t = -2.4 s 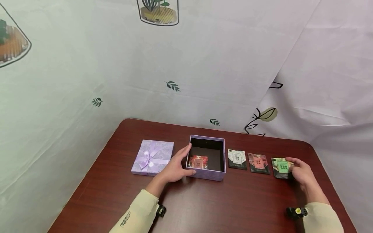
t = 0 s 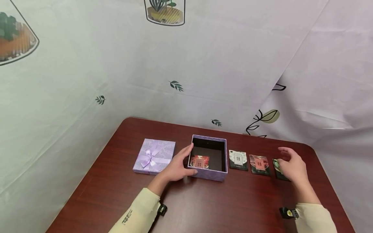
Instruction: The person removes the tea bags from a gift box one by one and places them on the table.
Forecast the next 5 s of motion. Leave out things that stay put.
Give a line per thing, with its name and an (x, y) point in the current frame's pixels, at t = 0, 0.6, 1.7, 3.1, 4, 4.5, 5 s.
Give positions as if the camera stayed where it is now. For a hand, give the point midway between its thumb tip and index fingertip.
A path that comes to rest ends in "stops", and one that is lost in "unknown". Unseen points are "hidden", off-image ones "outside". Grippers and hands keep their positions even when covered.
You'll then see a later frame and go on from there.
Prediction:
right hand: (280, 155) (270, 151) (251, 148) (228, 149) (212, 154) (206, 155) (203, 156)

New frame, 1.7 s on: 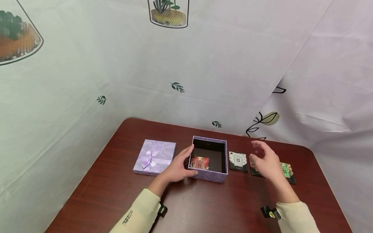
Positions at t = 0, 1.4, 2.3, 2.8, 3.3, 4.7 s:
right hand: (251, 149) (228, 151) (213, 155) (207, 156) (204, 157) (200, 161)

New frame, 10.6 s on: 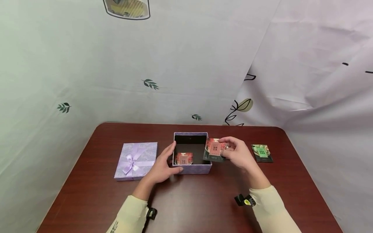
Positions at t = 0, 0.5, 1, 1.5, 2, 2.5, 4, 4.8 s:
red tea bag: (215, 150) (220, 152) (222, 154) (225, 159) (227, 165) (226, 172) (225, 176) (220, 180)
right hand: (218, 148) (222, 151) (225, 154) (228, 158) (229, 165) (227, 172) (226, 178) (227, 168)

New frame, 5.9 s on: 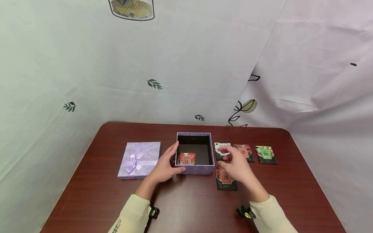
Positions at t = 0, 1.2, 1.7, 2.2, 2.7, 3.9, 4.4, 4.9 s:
right hand: (217, 158) (199, 156) (193, 157) (188, 158) (186, 157) stops

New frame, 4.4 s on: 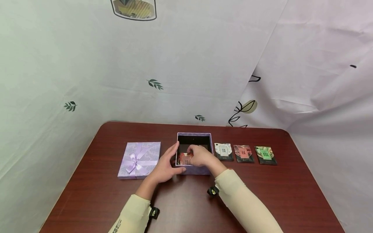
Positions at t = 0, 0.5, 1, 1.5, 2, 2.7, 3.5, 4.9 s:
red tea bag: (185, 160) (185, 158) (185, 158) (185, 157) (188, 156) (190, 154) (194, 151) (208, 153)
right hand: (186, 159) (186, 157) (184, 158) (184, 157) (186, 155) (189, 152) (194, 150) (209, 150)

